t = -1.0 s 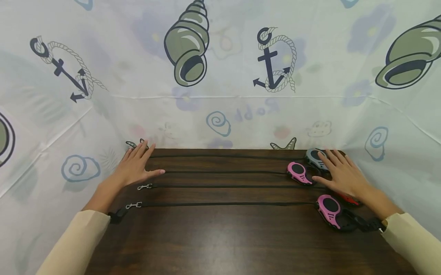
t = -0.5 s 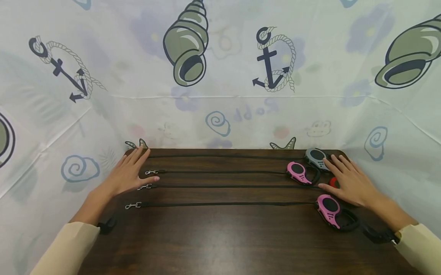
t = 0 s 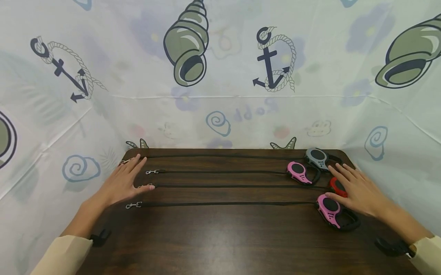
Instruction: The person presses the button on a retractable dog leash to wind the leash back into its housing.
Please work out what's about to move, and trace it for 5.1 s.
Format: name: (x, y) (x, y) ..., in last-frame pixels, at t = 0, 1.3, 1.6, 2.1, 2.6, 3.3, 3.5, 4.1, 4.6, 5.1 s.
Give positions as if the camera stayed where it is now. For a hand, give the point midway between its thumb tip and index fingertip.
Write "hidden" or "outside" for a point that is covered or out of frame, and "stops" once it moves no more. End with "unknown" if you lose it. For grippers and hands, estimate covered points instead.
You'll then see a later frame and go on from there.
left hand: (144, 172) (145, 194) (145, 199) (142, 203) (140, 205) (139, 205) (138, 205) (138, 204) (134, 203) (134, 201)
right hand: (321, 180) (331, 203) (331, 210) (327, 219) (324, 222) (323, 219) (324, 218) (324, 218) (327, 221) (329, 211)

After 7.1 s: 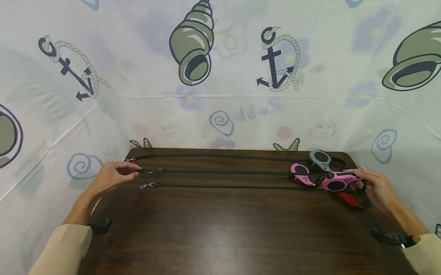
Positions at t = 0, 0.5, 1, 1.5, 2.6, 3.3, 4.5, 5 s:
pink retractable dog leash: (340, 182) (340, 176) (340, 175) (337, 176) (330, 174) (322, 175) (309, 174) (301, 175)
left hand: (135, 173) (135, 170) (134, 170) (135, 170) (141, 167) (147, 167) (159, 166) (165, 167)
right hand: (344, 171) (342, 165) (343, 165) (337, 166) (329, 166) (323, 168) (309, 167) (301, 168)

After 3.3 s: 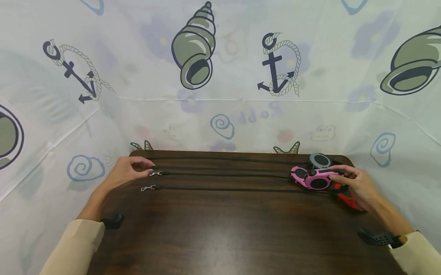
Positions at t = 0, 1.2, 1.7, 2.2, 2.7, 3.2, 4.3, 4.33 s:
pink retractable dog leash: (322, 180) (309, 179) (301, 179) (295, 180) (290, 180) (284, 179) (275, 180) (275, 181)
left hand: (148, 169) (160, 169) (166, 170) (171, 170) (178, 171) (188, 170) (208, 173) (208, 173)
right hand: (323, 172) (308, 171) (301, 172) (295, 173) (290, 172) (283, 172) (275, 173) (274, 173)

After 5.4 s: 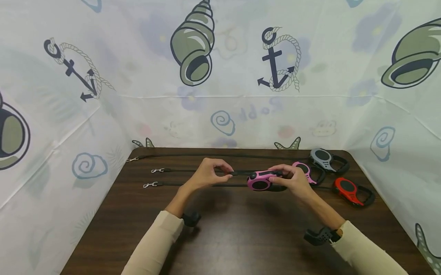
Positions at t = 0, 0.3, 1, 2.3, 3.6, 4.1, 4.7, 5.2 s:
pink retractable dog leash: (264, 181) (262, 181) (264, 185) (273, 199) stops
left hand: (226, 175) (231, 176) (240, 181) (247, 196) (250, 196) (240, 187) (209, 179) (186, 177)
right hand: (264, 174) (262, 175) (262, 178) (270, 187) (272, 191) (283, 187) (304, 185) (318, 183)

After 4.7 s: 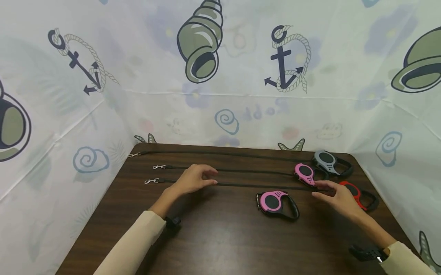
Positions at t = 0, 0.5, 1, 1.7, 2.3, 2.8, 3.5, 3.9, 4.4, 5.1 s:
left hand: (212, 178) (188, 175) (168, 176) (154, 176) (151, 179) (155, 180) (155, 181) (154, 180) (150, 179) (148, 175)
right hand: (307, 187) (321, 186) (333, 193) (348, 199) (348, 203) (348, 203) (350, 202) (351, 200) (349, 191) (350, 186)

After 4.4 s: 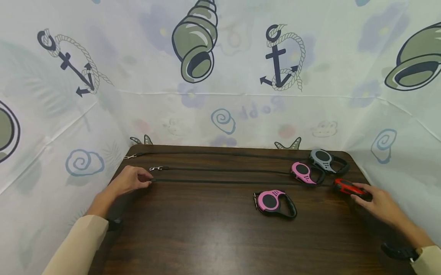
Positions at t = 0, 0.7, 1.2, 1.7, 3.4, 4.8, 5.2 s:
red retractable dog leash: (352, 189) (356, 186) (355, 191) (355, 190) (361, 188) (343, 183) (339, 182)
left hand: (146, 181) (143, 177) (142, 175) (137, 177) (135, 175) (145, 172) (149, 172)
right hand: (346, 190) (347, 185) (348, 185) (353, 180) unknown

